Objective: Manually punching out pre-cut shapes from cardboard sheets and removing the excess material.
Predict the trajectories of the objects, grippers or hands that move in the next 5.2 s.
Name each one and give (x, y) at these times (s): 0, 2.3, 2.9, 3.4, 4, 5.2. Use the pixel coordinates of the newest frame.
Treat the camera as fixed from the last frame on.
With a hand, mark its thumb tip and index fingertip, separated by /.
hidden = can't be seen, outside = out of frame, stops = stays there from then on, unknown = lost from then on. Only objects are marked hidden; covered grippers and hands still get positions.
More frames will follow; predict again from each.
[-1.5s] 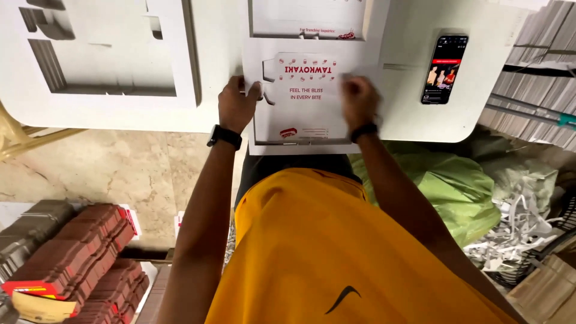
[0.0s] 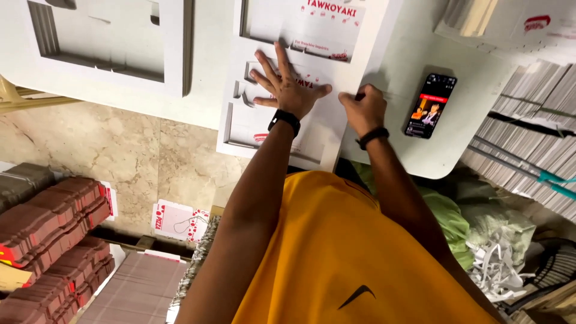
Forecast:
left hand: (331, 92)/(274, 44) (305, 79)/(286, 68) (327, 86)/(277, 66) (328, 87)/(273, 62) (329, 89)/(274, 60) (332, 102)/(279, 61)
right hand: (343, 95)/(353, 100) (277, 61)/(305, 73) (343, 95)/(359, 85) (338, 91)/(348, 93) (346, 104)/(357, 90) (337, 111)/(345, 111)

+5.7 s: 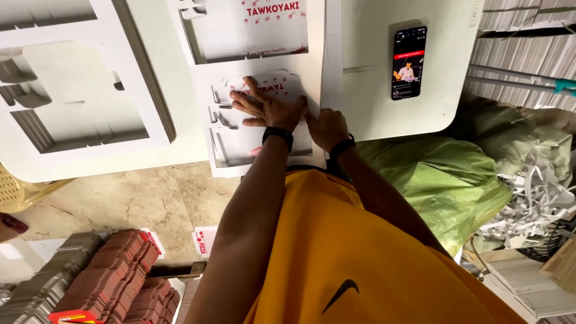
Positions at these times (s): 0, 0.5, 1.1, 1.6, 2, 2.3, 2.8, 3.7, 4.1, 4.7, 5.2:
left hand: (307, 98)/(243, 80) (308, 101)/(242, 79) (314, 99)/(243, 79) (312, 99)/(244, 79) (308, 103)/(243, 81) (306, 105)/(244, 78) (303, 106)/(242, 81) (312, 102)/(243, 79) (306, 103)/(242, 80) (303, 106)/(248, 77) (314, 127)/(272, 76)
right hand: (305, 111)/(315, 126) (314, 114)/(329, 110) (317, 112)/(334, 99) (320, 101)/(330, 98) (313, 110)/(321, 106) (314, 105)/(329, 106) (298, 109)/(317, 123) (314, 100)/(330, 92) (311, 105)/(323, 102) (318, 102)/(328, 114) (308, 110)/(321, 111)

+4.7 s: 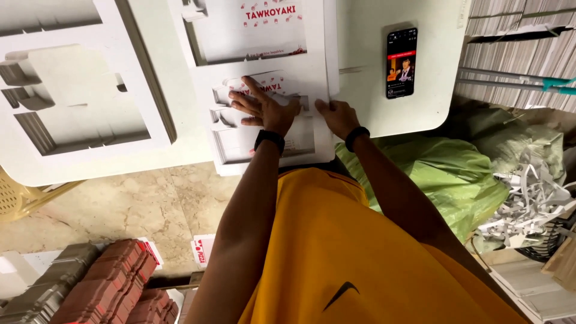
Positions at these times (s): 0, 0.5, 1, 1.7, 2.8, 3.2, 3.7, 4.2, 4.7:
left hand: (300, 107)/(246, 79) (311, 127)/(269, 78) (307, 125)/(268, 77) (301, 98)/(242, 78) (299, 102)/(244, 77) (293, 100)/(243, 78) (292, 88)/(238, 80) (305, 121)/(255, 78) (301, 126)/(258, 81)
right hand: (314, 103)/(324, 115) (305, 110)/(317, 111) (308, 110)/(315, 106) (308, 107)/(309, 109) (308, 108)/(313, 110) (305, 111)/(308, 104) (298, 99)/(306, 107) (318, 93)/(310, 111) (316, 95)/(309, 111)

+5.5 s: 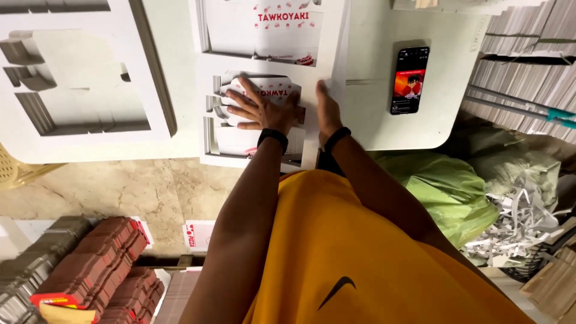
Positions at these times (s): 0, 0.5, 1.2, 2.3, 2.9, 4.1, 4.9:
white cardboard offcut frames: (261, 66) (269, 65) (273, 60) (287, 104) (220, 145) outside (71, 16)
left hand: (298, 94)/(238, 79) (299, 96)/(243, 80) (240, 80)/(220, 39) (273, 144)/(280, 105) (194, 246)/(173, 217) outside (26, 42)/(2, 11)
right hand: (317, 81)/(320, 91) (332, 69)/(326, 83) (337, 61)/(328, 69) (355, 99)/(375, 49) (249, 122)/(242, 59) (39, 40)/outside (74, 36)/(94, 3)

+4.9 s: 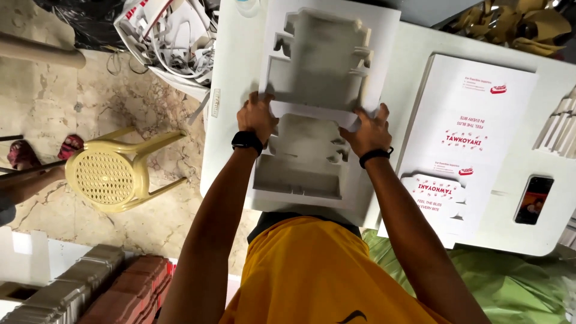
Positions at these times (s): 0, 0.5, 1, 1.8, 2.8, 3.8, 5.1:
bundle of die-cut Tawkoyaki box blanks: (430, 205) (430, 205) (430, 205) (430, 205) (416, 206) (435, 230) outside
left hand: (275, 122)/(272, 101) (271, 123)/(272, 101) (286, 123)/(276, 74) (290, 31)/(268, 19) (401, 229)/(379, 208) (419, 232)/(417, 221) outside
right hand: (336, 132)/(355, 114) (338, 131)/(353, 116) (339, 131)/(354, 116) (342, 133)/(355, 115) (434, 229)/(457, 224) (483, 222)/(495, 208) outside

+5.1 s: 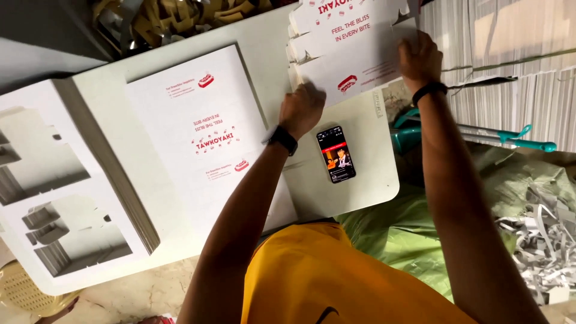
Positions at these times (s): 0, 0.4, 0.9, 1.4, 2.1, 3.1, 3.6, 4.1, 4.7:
bundle of die-cut Tawkoyaki box blanks: (353, 31) (358, 53) (358, 53) (358, 53) hidden hidden hidden hidden hidden
stack of printed Tawkoyaki cardboard sheets: (216, 157) (216, 157) (228, 158) (224, 164) (221, 162) (224, 160) (223, 163) (214, 177) (221, 168)
left hand: (317, 87)/(311, 95) (292, 114)/(291, 110) (211, 241)/(200, 233) (212, 241)/(209, 235) (205, 245)/(203, 239) (208, 242)/(205, 236) (205, 246)/(200, 239) (191, 256)/(193, 247) (207, 248)/(200, 240)
right hand: (403, 41)/(407, 38) (413, 55)/(432, 42) (301, 216)/(305, 201) (279, 226)/(295, 207) (286, 218)/(296, 204) (290, 212)/(297, 200) (289, 212)/(298, 200) (296, 213)/(300, 205) (285, 209)/(294, 198)

